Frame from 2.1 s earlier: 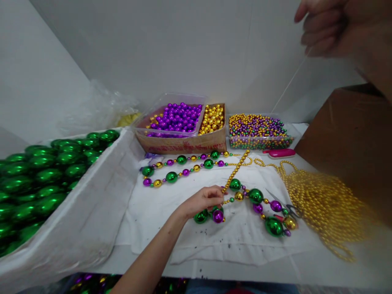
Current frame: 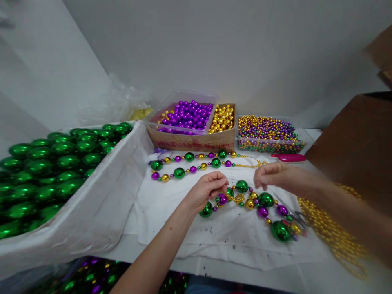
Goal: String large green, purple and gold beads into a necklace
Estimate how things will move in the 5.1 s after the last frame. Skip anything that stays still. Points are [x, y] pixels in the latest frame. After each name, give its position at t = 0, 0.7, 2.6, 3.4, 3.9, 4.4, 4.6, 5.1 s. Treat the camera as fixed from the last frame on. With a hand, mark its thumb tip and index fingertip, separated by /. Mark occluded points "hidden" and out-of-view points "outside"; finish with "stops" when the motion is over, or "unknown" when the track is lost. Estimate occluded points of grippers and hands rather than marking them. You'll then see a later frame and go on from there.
large green, purple and gold bead necklace: [248, 204] [246, 206] [228, 212] [254, 215] [219, 184] [207, 181] [210, 186] [217, 200]
left hand: [228, 180]/[226, 185] [221, 179]/[219, 183] [214, 168]/[209, 169] [247, 174]/[243, 179] [204, 110]/[200, 114] [195, 92]/[191, 94] [204, 118]/[203, 120] [222, 135]/[220, 139]
right hand: [257, 182]/[258, 188] [255, 117]/[260, 128] unknown

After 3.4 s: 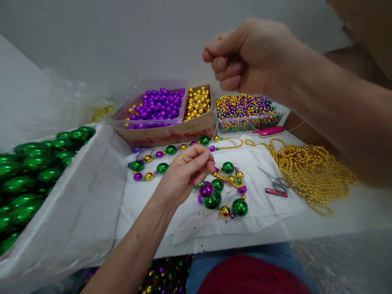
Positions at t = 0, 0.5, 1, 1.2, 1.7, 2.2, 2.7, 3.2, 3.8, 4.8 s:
large green, purple and gold bead necklace: [224, 192] [194, 170] [181, 170] [186, 174] [198, 186] [199, 191] [214, 192] [218, 196] [218, 195] [214, 194]
black-handled scissors: [276, 182] [276, 182] [276, 182] [276, 182] [276, 182] [276, 182] [271, 176] [270, 177] [273, 179] [243, 190]
left hand: [214, 155]/[213, 160] [147, 90]/[142, 95] [125, 66]/[123, 70] [152, 100]/[151, 103] [179, 117]/[178, 121] [186, 135]/[183, 140] [212, 149]/[206, 155] [214, 152]/[209, 156] [216, 154]/[209, 158] [214, 155]/[208, 160]
right hand: [208, 49]/[208, 58] [233, 211]/[228, 204] [234, 224]/[231, 216] [237, 235]/[231, 217] [232, 194]/[225, 178] [235, 194]/[223, 187] [277, 182]/[271, 182] [281, 187]/[272, 186] [283, 184]/[275, 181] [250, 184]/[235, 191]

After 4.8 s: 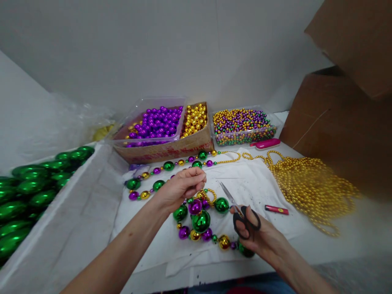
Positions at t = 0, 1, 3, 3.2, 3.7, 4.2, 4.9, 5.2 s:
large green, purple and gold bead necklace: [207, 220] [209, 217] [200, 230] [198, 239] [203, 235] [200, 232] [205, 224] [205, 226]
black-handled scissors: [239, 213] [277, 207] [269, 195] stops
left hand: [207, 178]/[202, 182] [193, 182]/[190, 188] [213, 205]/[214, 212] [210, 210]/[215, 216] [221, 209]/[227, 212] [224, 214]/[226, 218] [227, 217]/[229, 216] [227, 220]/[222, 208]
right hand: [246, 207]/[232, 213] [286, 213]/[282, 210] [219, 215]/[218, 214] [209, 219]/[212, 214] unknown

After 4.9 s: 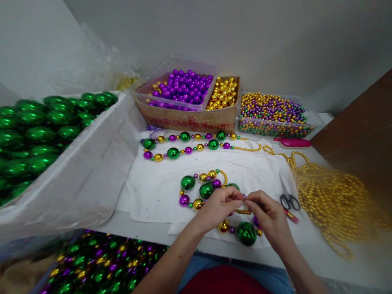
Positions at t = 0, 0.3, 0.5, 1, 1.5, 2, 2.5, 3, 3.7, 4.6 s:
left hand: [244, 203]/[244, 202] [242, 206]/[239, 193] [243, 206]/[244, 202] [245, 199]/[245, 204] [245, 197]/[244, 191] [251, 211]/[256, 214] [242, 201]/[238, 204] [239, 198]/[235, 201] [239, 192]/[231, 194] [240, 192]/[234, 196]
right hand: [246, 202]/[245, 204] [246, 208]/[244, 213] [247, 206]/[252, 216] [247, 204]/[250, 212] [245, 212]/[249, 220] [250, 207]/[251, 214] [258, 202]/[257, 208] [242, 199]/[233, 193] [249, 204]/[249, 211] [238, 199]/[235, 196]

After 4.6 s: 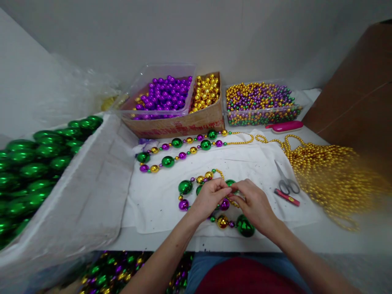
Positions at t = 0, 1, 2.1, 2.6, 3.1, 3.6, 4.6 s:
left hand: [232, 189]/[228, 194] [234, 190]/[232, 189] [233, 195]/[230, 175] [233, 196]/[236, 189] [235, 191]/[233, 195] [236, 185]/[235, 185] [241, 193]/[239, 197]
right hand: [232, 196]/[229, 194] [232, 194]/[233, 197] [236, 190]/[235, 189] [236, 192]/[242, 201] [236, 198]/[237, 196] [242, 201]/[241, 207] [252, 188]/[245, 189]

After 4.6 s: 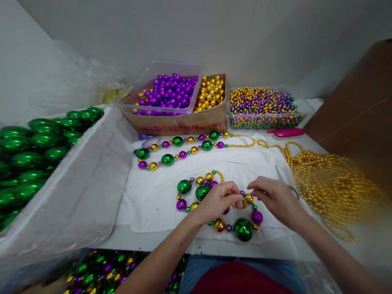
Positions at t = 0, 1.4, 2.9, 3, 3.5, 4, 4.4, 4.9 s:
large green, purple and gold bead necklace: [218, 204] [220, 202] [217, 205] [217, 206] [223, 196] [224, 209] [224, 211] [216, 170]
left hand: [243, 197]/[241, 200] [231, 201]/[234, 205] [239, 229]/[241, 241] [237, 217]/[239, 229] [220, 150]/[216, 161] [225, 184]/[222, 192] [226, 193]/[225, 202] [192, 84]/[196, 91]
right hand: [254, 192]/[248, 192] [235, 200]/[235, 203] [243, 203]/[249, 213] [245, 189]/[252, 198] [257, 112]/[270, 122] [232, 188]/[236, 189] [233, 194]/[234, 199] [220, 76]/[213, 92]

